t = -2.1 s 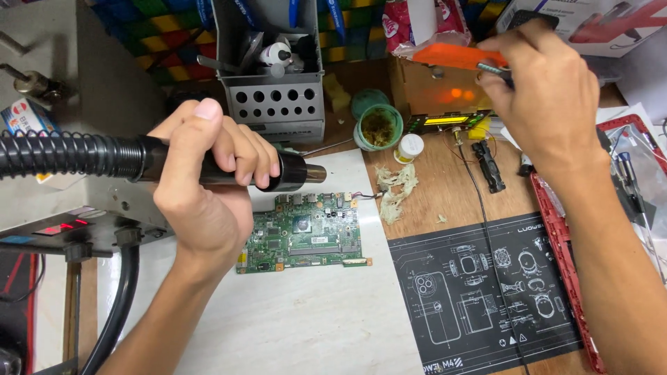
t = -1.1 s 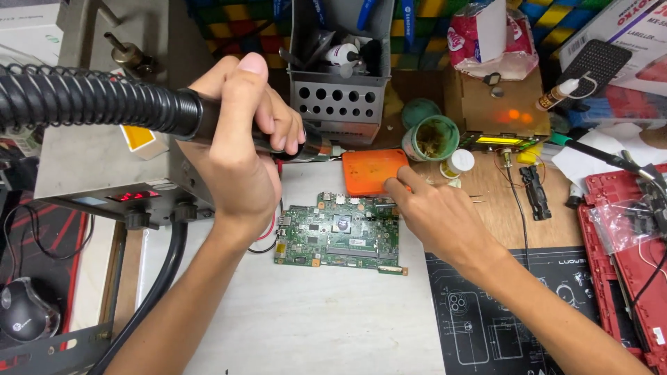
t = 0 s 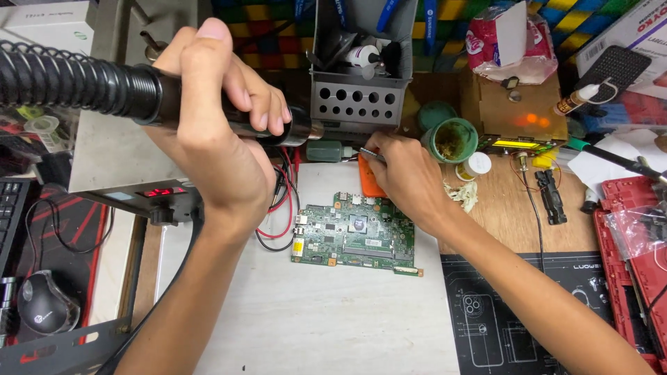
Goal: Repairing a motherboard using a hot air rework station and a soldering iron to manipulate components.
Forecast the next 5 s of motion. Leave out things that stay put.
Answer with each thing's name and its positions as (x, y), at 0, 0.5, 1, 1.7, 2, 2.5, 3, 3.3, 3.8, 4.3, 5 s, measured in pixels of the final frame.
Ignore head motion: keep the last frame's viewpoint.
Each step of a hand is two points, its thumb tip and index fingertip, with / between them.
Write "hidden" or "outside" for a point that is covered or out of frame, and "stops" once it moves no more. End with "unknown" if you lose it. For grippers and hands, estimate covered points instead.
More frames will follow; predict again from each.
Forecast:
black hot air gun with hose: (224, 110) (185, 108) (192, 108) (264, 123) (271, 123) (299, 139) (370, 176) (359, 174) (366, 183) (371, 171) (363, 181)
metal tweezers: (373, 157) (367, 139) (413, 157) (398, 235) (418, 251) (431, 240) (469, 164) (467, 170) (466, 210) (454, 204) (452, 201)
small translucent needle bottle: (327, 152) (334, 145) stops
left hand: (215, 36)/(233, 106) (158, 18)/(187, 100) (172, 15)/(201, 101) (259, 54)/(270, 119) (270, 56)/(279, 123) (310, 76)/(306, 140) (418, 132)/(376, 179) (391, 128)/(368, 181) (409, 157)/(384, 204) (414, 137)/(388, 184) (409, 150)/(383, 200)
right hand: (369, 157)/(371, 154) (349, 136)/(347, 134) (394, 156)/(392, 155) (387, 230)/(395, 216) (382, 264)/(418, 217) (399, 249)/(420, 228) (462, 180)/(440, 163) (459, 184)/(452, 157) (453, 211)/(460, 204) (443, 206)/(453, 196) (445, 205)/(454, 194)

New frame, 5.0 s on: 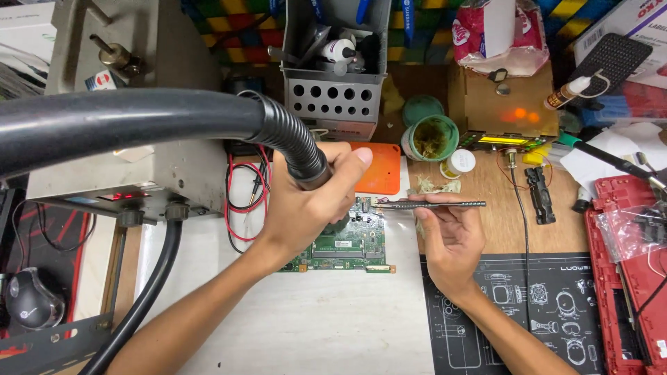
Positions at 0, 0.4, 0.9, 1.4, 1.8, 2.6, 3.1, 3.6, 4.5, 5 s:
black hot air gun with hose: (319, 190) (332, 189) (339, 193) (326, 192) (336, 194) (332, 190) (331, 191) (328, 189) (356, 196) (424, 192)
metal tweezers: (429, 204) (430, 202) (435, 205) (431, 206) (435, 209) (436, 207) (435, 208) (435, 208) (449, 231) (429, 247)
left hand: (367, 157)/(339, 209) (378, 150)/(357, 206) (384, 156)/(359, 210) (372, 165)/(345, 212) (380, 158)/(354, 210) (377, 154)/(353, 206) (375, 153)/(348, 206) (377, 158)/(347, 209) (402, 156)/(375, 213) (474, 155)/(443, 210)
right hand: (423, 208)/(432, 197) (424, 205)/(430, 193) (429, 209)/(436, 197) (425, 213)/(434, 199) (427, 213)/(436, 199) (432, 212)/(438, 201) (431, 212)/(438, 201) (431, 212)/(438, 201) (451, 238)/(450, 194) (571, 190)/(574, 190)

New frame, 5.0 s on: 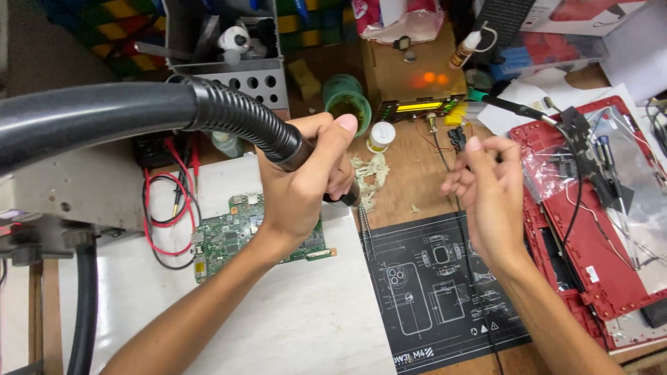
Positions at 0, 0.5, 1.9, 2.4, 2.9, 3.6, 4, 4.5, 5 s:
black hot air gun with hose: (313, 167) (314, 174) (345, 151) (369, 153) (285, 163) (197, 174) (197, 168) (195, 169) (206, 180)
soldering iron with green collar: (511, 106) (512, 108) (511, 107) (523, 102) (508, 170) (384, 210) (407, 227) (391, 249) (383, 270)
left hand: (353, 120)/(336, 181) (354, 125)/(336, 190) (391, 108)/(357, 162) (411, 111)/(387, 164) (322, 111)/(303, 179) (226, 124)/(220, 190) (228, 123)/(223, 189) (222, 121)/(215, 188) (235, 133)/(228, 197)
right hand: (478, 142)/(482, 141) (496, 105)/(495, 87) (492, 100)/(500, 98) (499, 90)/(510, 94) (507, 154)/(494, 146) (362, 201)/(356, 181) (371, 218)/(376, 210) (358, 232)/(372, 223) (359, 245)/(369, 242)

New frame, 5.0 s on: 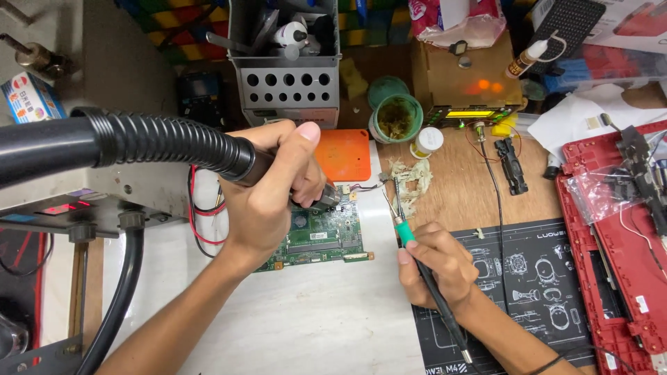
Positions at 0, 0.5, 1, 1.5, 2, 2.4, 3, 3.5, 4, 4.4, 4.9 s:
black hot air gun with hose: (277, 174) (273, 181) (264, 179) (266, 176) (258, 174) (256, 167) (289, 175) stops
soldering iron with green collar: (427, 279) (479, 170) (463, 129) (467, 130) (509, 151) (451, 212) (425, 257) (408, 259) (404, 260) (407, 258) (401, 259)
left hand: (312, 128)/(295, 193) (310, 134)/(289, 201) (298, 128)/(280, 197) (298, 128)/(281, 195) (291, 125)/(277, 191) (289, 114)/(278, 183) (331, 138)/(294, 188) (342, 143)/(300, 195) stops
right hand: (402, 251)/(414, 249) (443, 145)/(464, 140) (445, 116)/(457, 109) (443, 121)/(462, 115) (491, 131)/(494, 125) (419, 194)/(426, 174) (384, 239)/(392, 230) (370, 241)/(377, 237) (367, 244)/(371, 238) (373, 242)/(378, 238) (367, 243)/(370, 238)

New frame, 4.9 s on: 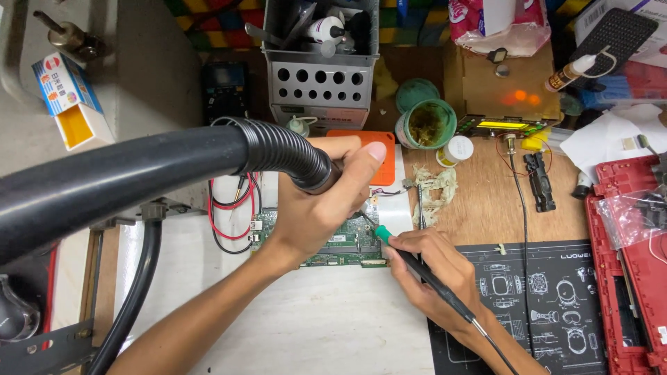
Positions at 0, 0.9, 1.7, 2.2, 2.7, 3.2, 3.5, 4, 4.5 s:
black hot air gun with hose: (329, 183) (315, 181) (317, 181) (325, 182) (324, 179) (320, 180) stops
soldering iron with green collar: (423, 271) (383, 287) (397, 292) (427, 273) (420, 274) (398, 285) (387, 287) (368, 290) (385, 295)
left hand: (382, 151)/(337, 200) (366, 137)/(325, 192) (370, 140)/(328, 192) (376, 143)/(334, 194) (374, 143)/(335, 193) (371, 141)/(331, 194) (373, 142)/(335, 195) (373, 142)/(331, 196) (371, 141)/(329, 195)
right hand: (388, 251)/(392, 246) (362, 263)/(366, 252) (373, 261)/(376, 254) (396, 251)/(402, 248) (389, 255)/(398, 253) (373, 257)/(374, 253) (366, 258)/(369, 256) (356, 258)/(363, 265) (362, 266)/(369, 266)

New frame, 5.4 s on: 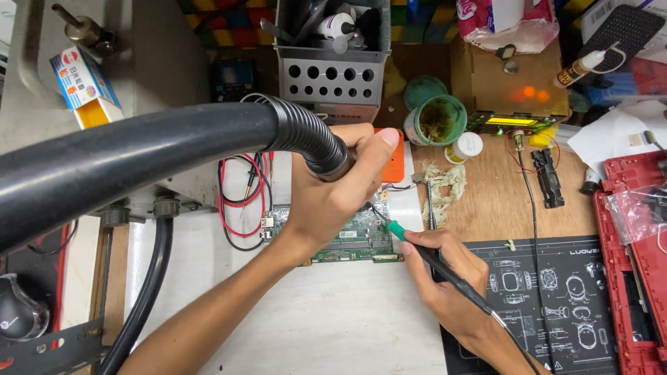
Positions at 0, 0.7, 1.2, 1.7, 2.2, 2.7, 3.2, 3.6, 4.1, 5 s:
black hot air gun with hose: (340, 174) (340, 174) (338, 172) (338, 172) (336, 173) (336, 173) (329, 167) stops
soldering iron with green collar: (438, 265) (438, 266) (438, 266) (438, 270) (390, 286) (387, 288) (419, 288) (426, 280) (429, 275) (513, 256)
left hand: (392, 135)/(350, 185) (393, 136)/(350, 186) (391, 136)/(350, 187) (389, 133)/(353, 189) (390, 134)/(349, 187) (389, 133)/(350, 187) (378, 125)/(341, 181) (379, 125)/(345, 183) (381, 127)/(348, 184) (371, 117)/(341, 182)
right hand: (407, 245)/(409, 240) (405, 247)/(407, 240) (405, 245)/(407, 238) (405, 248)/(410, 241) (372, 259)/(374, 252) (373, 258)/(373, 251) (396, 259)/(399, 253) (399, 254)/(400, 249) (405, 249)/(406, 239) (492, 221)/(499, 221)

